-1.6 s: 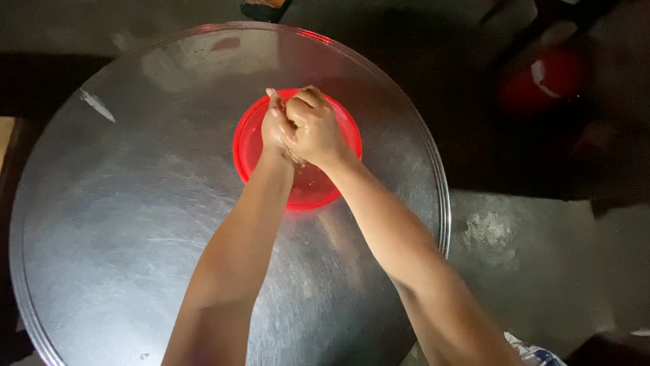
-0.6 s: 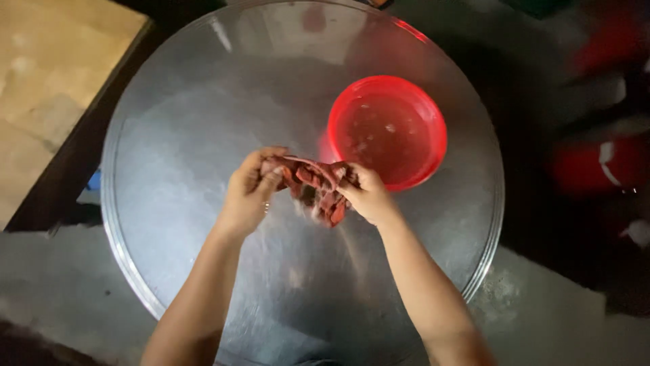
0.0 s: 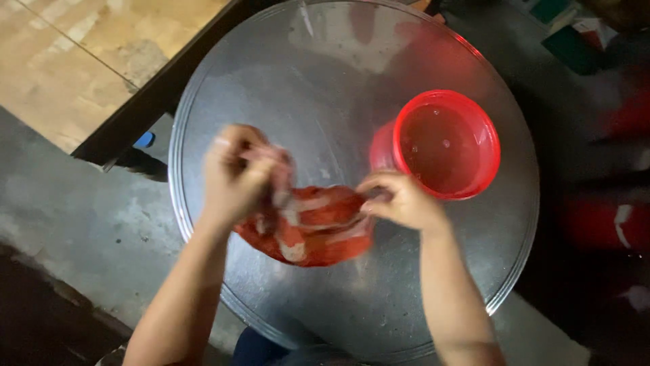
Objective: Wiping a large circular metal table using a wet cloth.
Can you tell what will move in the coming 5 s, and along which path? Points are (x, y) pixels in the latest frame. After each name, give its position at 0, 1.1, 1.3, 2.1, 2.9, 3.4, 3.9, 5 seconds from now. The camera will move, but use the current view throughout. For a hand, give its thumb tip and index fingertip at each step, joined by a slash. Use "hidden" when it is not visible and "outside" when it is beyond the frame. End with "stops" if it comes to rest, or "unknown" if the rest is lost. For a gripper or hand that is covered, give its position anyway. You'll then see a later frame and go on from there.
orange and white striped cloth: (305, 224) (278, 210) (283, 210) (252, 183) (291, 136) (227, 109) (346, 80) (316, 22)
left hand: (269, 156)/(259, 152) (211, 292)/(211, 266) (276, 260)/(268, 237) (258, 194)/(234, 169) (326, 155)/(326, 136) (256, 111)/(242, 100) (375, 109)/(380, 88) (340, 46)/(336, 23)
right hand: (363, 209)/(360, 191) (305, 295)/(291, 280) (309, 245)/(304, 233) (356, 214)/(367, 203) (355, 210)/(370, 198) (360, 208)/(376, 195) (366, 201)/(379, 188) (369, 201)/(383, 186)

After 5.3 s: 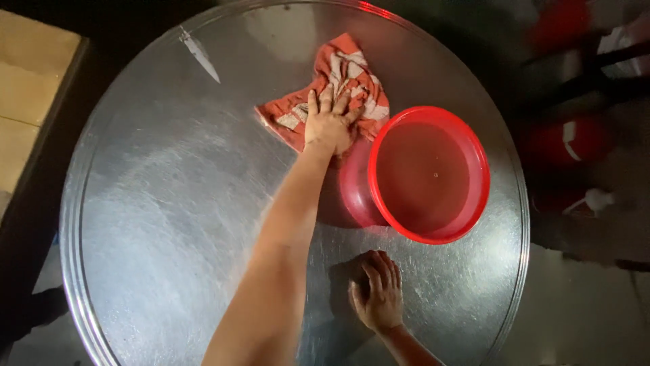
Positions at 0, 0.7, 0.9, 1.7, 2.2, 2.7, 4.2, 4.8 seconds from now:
orange and white striped cloth: (335, 97) (208, 95) (180, 110) (142, 230) (152, 307) outside outside outside
left hand: (356, 131)/(361, 106) (208, 108)/(200, 90) (179, 127)/(169, 111) (122, 201)/(98, 191) (154, 294)/(109, 290) outside outside outside
right hand: (354, 281)/(366, 262) (361, 279)/(370, 259) (360, 278)/(369, 260) (363, 275)/(373, 259) (366, 275)/(376, 260) (372, 311)/(377, 300) outside outside

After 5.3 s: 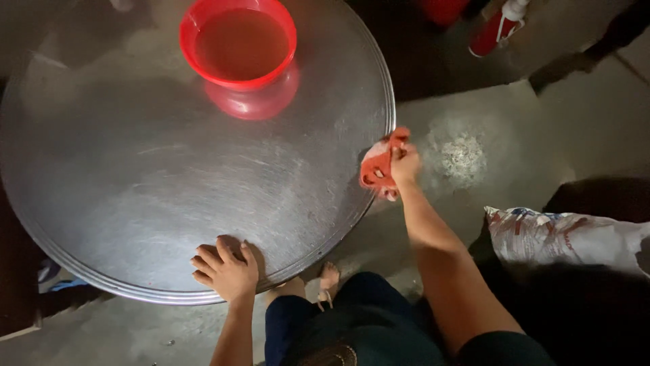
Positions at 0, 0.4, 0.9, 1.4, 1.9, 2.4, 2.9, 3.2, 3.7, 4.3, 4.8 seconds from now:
orange and white striped cloth: (382, 166) (306, 225) (336, 187) (259, 168) (369, 140) (322, 219) (353, 177) (356, 172) (360, 172) (378, 116) (377, 52)
left hand: (244, 245)/(217, 238) (243, 245)/(215, 239) (242, 246)/(215, 240) (238, 257)/(218, 246) (242, 251)/(216, 243) (241, 246)/(215, 242) (243, 247)/(217, 243) (243, 251)/(216, 250) (320, 220)/(297, 201) (361, 206)/(345, 183) (371, 200)/(352, 180)
right hand: (391, 145)/(397, 142) (292, 255)/(287, 238) (310, 210)/(316, 185) (247, 194)/(230, 167) (355, 158)/(364, 133) (308, 251)/(303, 233) (336, 198)/(338, 174) (342, 193)/(344, 169) (343, 197)/(346, 172) (363, 136)/(368, 112) (367, 73)/(372, 48)

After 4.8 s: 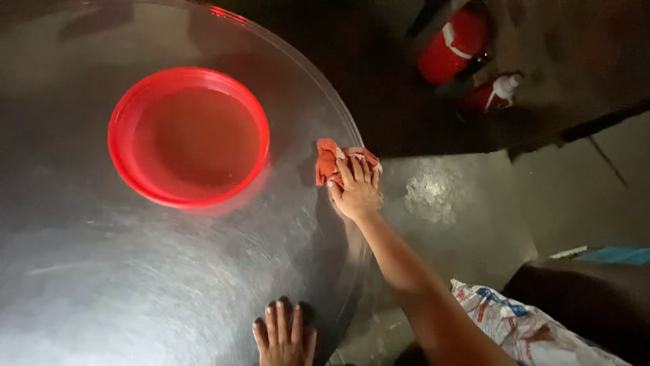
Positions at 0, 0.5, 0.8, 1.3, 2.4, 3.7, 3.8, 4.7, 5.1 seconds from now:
orange and white striped cloth: (344, 163) (347, 149) (352, 220) (330, 180) (328, 98) (266, 36) (261, 31) (342, 110) (362, 166)
left hand: (314, 331)/(295, 305) (315, 327)/(298, 310) (314, 317)/(305, 306) (316, 310)/(306, 309) (341, 185)/(309, 175) (346, 186)/(315, 176) (347, 186)/(315, 175) (339, 188)/(308, 179) (336, 184)/(303, 176)
right hand: (331, 183)/(340, 158) (342, 173)/(350, 150) (339, 245)/(343, 223) (315, 210)/(308, 186) (331, 118)/(329, 86) (259, 63)/(250, 27) (264, 52)/(256, 18) (346, 138)/(350, 108) (371, 192)/(368, 168)

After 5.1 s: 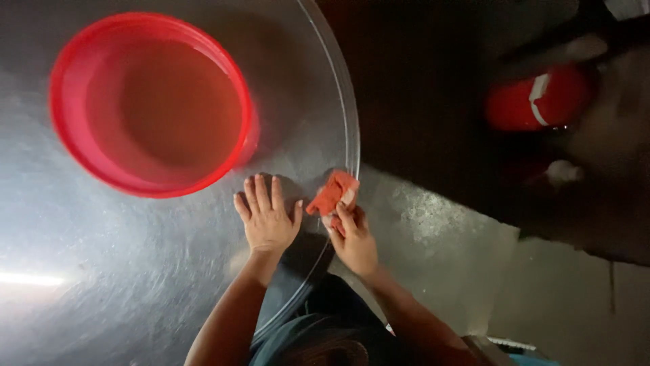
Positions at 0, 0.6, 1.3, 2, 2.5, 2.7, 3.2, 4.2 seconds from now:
orange and white striped cloth: (336, 198) (322, 147) (119, 223) (35, 294) (90, 155) (14, 201) (94, 326) (316, 195)
red plastic basin of water: (151, 105) (151, 105) (151, 105) (151, 105) (151, 105) (151, 105) (151, 105) (244, 98)
left hand: (300, 202)/(272, 177) (255, 233)/(242, 217) (168, 220)/(131, 200) (85, 241)/(38, 266) (147, 169)/(110, 143) (74, 201)/(22, 183) (137, 297)/(103, 302) (234, 143)/(209, 134)
right hand: (330, 228)/(340, 204) (310, 177)/(321, 151) (239, 236)/(231, 221) (230, 241)/(227, 219) (233, 236)/(226, 215) (234, 235)/(229, 213) (231, 234)/(227, 212) (349, 201)/(349, 187)

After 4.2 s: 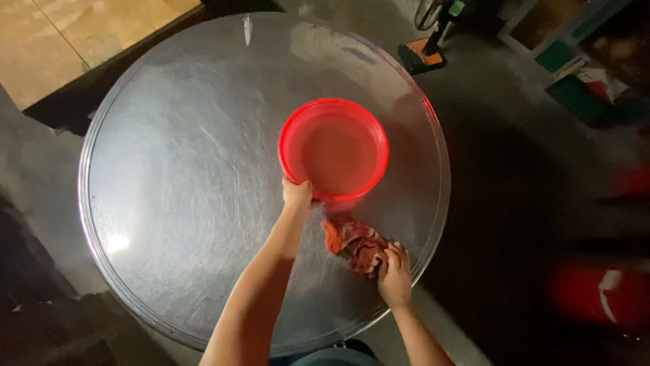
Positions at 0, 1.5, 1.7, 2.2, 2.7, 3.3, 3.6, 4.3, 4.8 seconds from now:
orange and white striped cloth: (356, 244) (360, 239) (361, 241) (357, 245) (393, 263) (474, 264) (468, 258) (408, 247) (376, 245)
red plastic basin of water: (333, 150) (273, 201) stops
left hand: (310, 181)/(294, 170) (233, 244)/(231, 241) (272, 268)/(270, 263) (305, 283)/(305, 278) (351, 288)/(325, 240) (344, 264)/(344, 257) (340, 261)/(339, 257) (309, 264)/(304, 262) (361, 252)/(330, 242)
right hand: (383, 259)/(386, 246) (388, 254)/(391, 243) (389, 249)/(392, 242) (394, 233)/(388, 229) (433, 249)/(426, 242) (612, 265)/(627, 253) (600, 249)/(612, 236) (485, 194)/(485, 185) (383, 232)/(387, 194)

